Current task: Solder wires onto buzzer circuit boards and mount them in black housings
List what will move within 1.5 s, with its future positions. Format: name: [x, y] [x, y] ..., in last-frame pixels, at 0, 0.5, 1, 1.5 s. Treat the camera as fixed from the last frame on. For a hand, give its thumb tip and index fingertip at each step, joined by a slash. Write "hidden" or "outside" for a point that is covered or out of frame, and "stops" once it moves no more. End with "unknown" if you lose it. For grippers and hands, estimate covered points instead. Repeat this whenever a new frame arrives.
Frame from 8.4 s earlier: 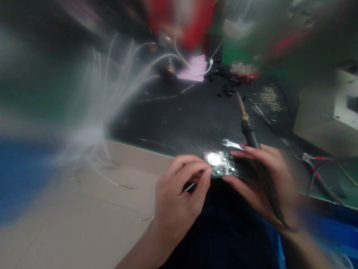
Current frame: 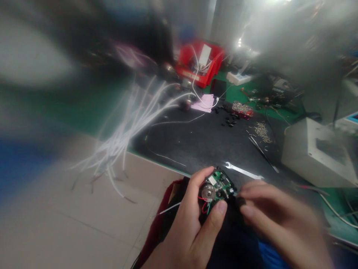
small black plastic clip: [240, 201] [229, 199] stops
left hand: [221, 200]/[210, 171] [222, 214]/[215, 174] [222, 213]/[218, 175] [221, 214]/[216, 178]
right hand: [240, 208]/[243, 201] [237, 211]/[236, 210] [236, 215]/[235, 204] [232, 210]/[231, 203]

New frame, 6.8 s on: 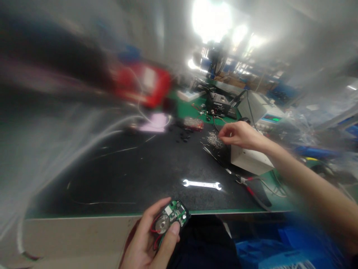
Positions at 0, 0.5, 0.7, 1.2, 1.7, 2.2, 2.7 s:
green buzzer circuit board in black housing with wire lead: hidden hidden hidden [172, 220] [177, 215] [183, 216] [184, 216]
right hand: [223, 140]/[222, 140] [213, 145]/[211, 144] [208, 147]/[209, 144] [205, 146]/[208, 144] [200, 215]/[200, 218] [194, 222]/[193, 222] [197, 221]/[196, 219]

